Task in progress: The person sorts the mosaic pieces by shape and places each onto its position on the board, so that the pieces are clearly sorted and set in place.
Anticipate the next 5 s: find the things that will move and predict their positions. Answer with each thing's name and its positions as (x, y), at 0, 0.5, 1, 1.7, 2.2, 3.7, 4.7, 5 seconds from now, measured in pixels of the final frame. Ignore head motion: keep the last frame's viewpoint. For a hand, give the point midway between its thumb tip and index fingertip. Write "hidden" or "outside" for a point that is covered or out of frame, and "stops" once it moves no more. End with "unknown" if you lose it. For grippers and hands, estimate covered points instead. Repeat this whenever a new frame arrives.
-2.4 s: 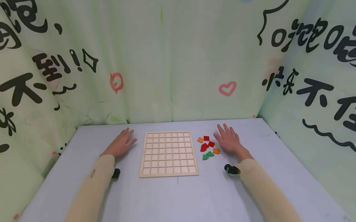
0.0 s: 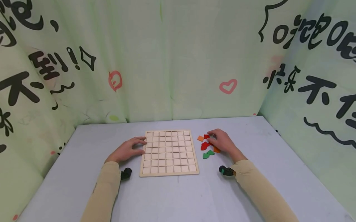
red square tile: (206, 137) (206, 137) (208, 136) (198, 131) (185, 134) (162, 144) stops
right hand: (212, 136) (211, 136) (211, 136) (201, 131) (189, 134) (166, 143) stops

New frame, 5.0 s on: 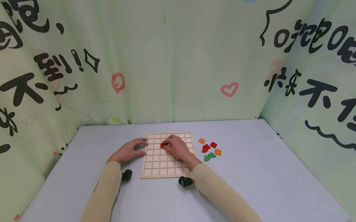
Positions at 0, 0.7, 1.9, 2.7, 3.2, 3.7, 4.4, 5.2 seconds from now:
orange square tile: (201, 141) (201, 141) (201, 141) (201, 141) (201, 141) (201, 141) (191, 140) (179, 143)
right hand: (168, 144) (173, 138) (205, 139) (204, 140) (204, 140) (204, 140) (194, 139) (182, 142)

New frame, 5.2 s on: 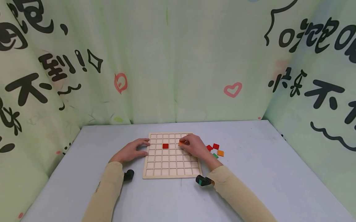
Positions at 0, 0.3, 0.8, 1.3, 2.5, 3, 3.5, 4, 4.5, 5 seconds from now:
orange square tile: (181, 144) (179, 145) (174, 146) stops
right hand: (184, 142) (181, 144) (177, 144) (175, 144) (176, 145) (176, 145) (178, 144) (194, 143) (218, 145) (224, 152)

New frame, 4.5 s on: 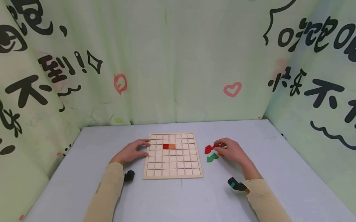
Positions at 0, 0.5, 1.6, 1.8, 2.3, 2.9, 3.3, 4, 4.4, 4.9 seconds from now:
orange square tile: (220, 154) (221, 153) (223, 153) (223, 154) (224, 153) (224, 153) (223, 147) (208, 150) (202, 150) (192, 148)
right hand: (218, 145) (225, 152) (227, 152) (227, 152) (227, 152) (226, 152) (225, 146) (210, 149) (204, 149) (194, 147)

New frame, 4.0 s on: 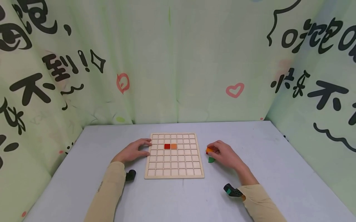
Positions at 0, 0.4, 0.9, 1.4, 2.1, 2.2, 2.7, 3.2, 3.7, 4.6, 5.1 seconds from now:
orange square tile: (210, 150) (203, 150) (193, 149) (183, 147) stops
right hand: (212, 149) (206, 149) (195, 147) (187, 146) (186, 145) (186, 145) (185, 145) (185, 145) (188, 144) (208, 143) (225, 145)

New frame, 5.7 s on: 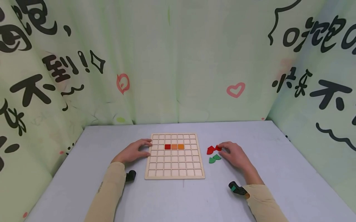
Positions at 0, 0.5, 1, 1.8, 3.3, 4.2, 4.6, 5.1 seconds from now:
red square tile: (219, 148) (218, 149) (222, 149) (223, 148) (191, 147) (187, 147) stops
right hand: (223, 148) (222, 148) (224, 148) (226, 147) (194, 146) stops

